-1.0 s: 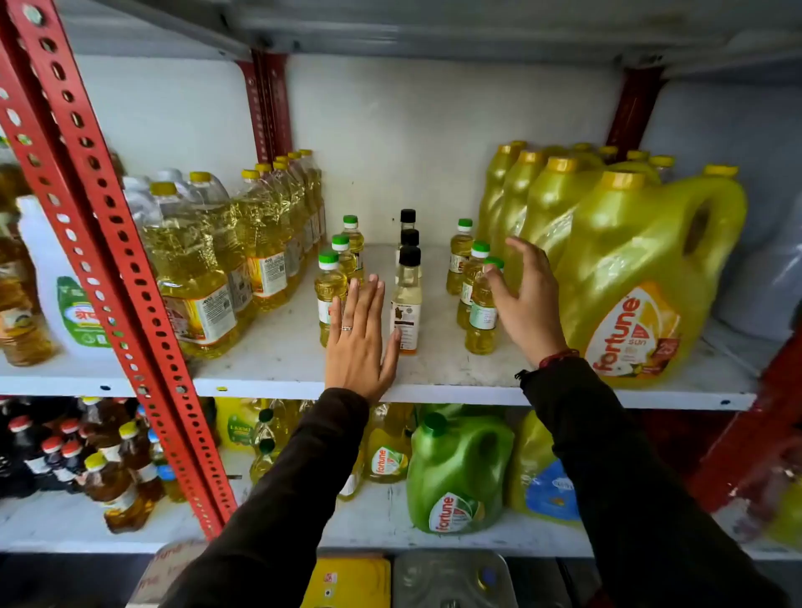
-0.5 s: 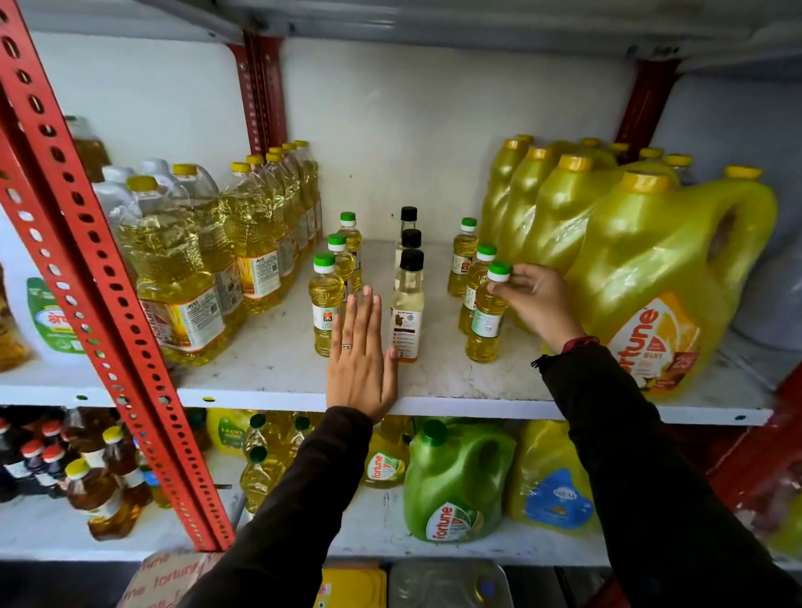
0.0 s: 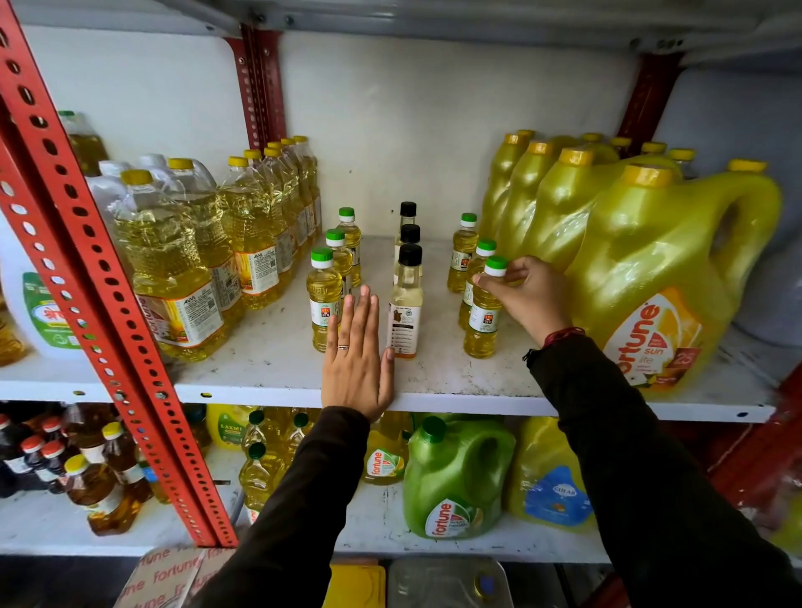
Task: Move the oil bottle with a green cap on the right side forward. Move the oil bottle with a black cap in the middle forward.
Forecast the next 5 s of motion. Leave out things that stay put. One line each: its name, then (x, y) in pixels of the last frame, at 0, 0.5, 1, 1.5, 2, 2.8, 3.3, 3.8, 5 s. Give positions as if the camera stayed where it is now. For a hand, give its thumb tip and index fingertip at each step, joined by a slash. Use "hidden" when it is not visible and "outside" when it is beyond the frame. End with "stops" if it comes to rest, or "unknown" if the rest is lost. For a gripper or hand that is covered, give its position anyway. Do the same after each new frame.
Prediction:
small green-capped oil bottle: (485, 313) (484, 313) (484, 313) (485, 317) (500, 338) (513, 329) stops
small black-capped oil bottle: (406, 307) (406, 307) (406, 307) (406, 307) (406, 307) (406, 307) (403, 307) (400, 309) (407, 338)
right hand: (473, 277)/(498, 274) (478, 281)/(499, 280) (485, 285)/(497, 276) (483, 283)/(495, 278) (495, 301)/(505, 295) (500, 288)/(527, 264) (403, 271)/(402, 240) (381, 267)/(405, 251) (403, 299)/(416, 299)

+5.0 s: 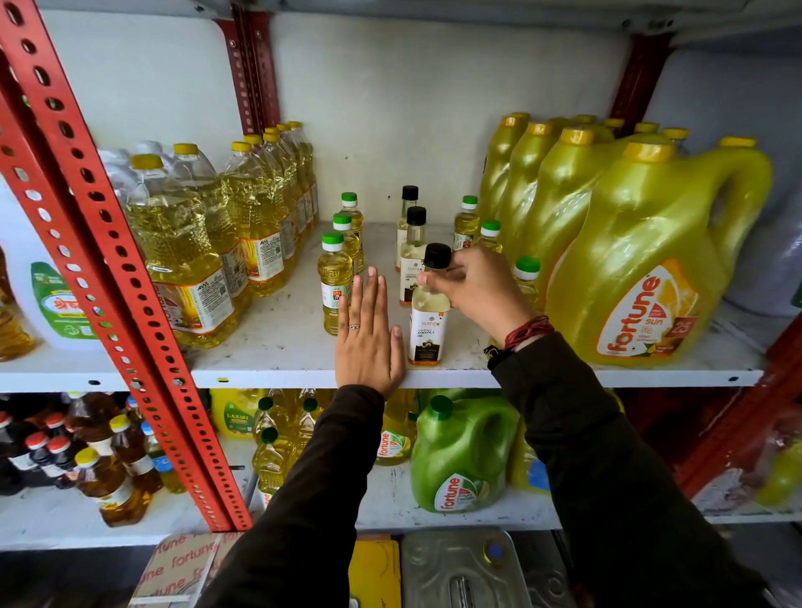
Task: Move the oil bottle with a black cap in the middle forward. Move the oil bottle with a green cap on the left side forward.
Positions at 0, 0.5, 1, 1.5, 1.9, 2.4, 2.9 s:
small black-capped oil bottle: (430, 312) (421, 305) (303, 272) stops
left hand: (394, 323)/(374, 276) (382, 324)/(363, 278) (301, 328)/(285, 279) stops
right hand: (417, 278)/(429, 278) (407, 284)/(431, 268) (326, 226)/(349, 202) (313, 250)/(330, 235) (322, 244)/(331, 230) (315, 253)/(331, 239) (320, 266)/(329, 252)

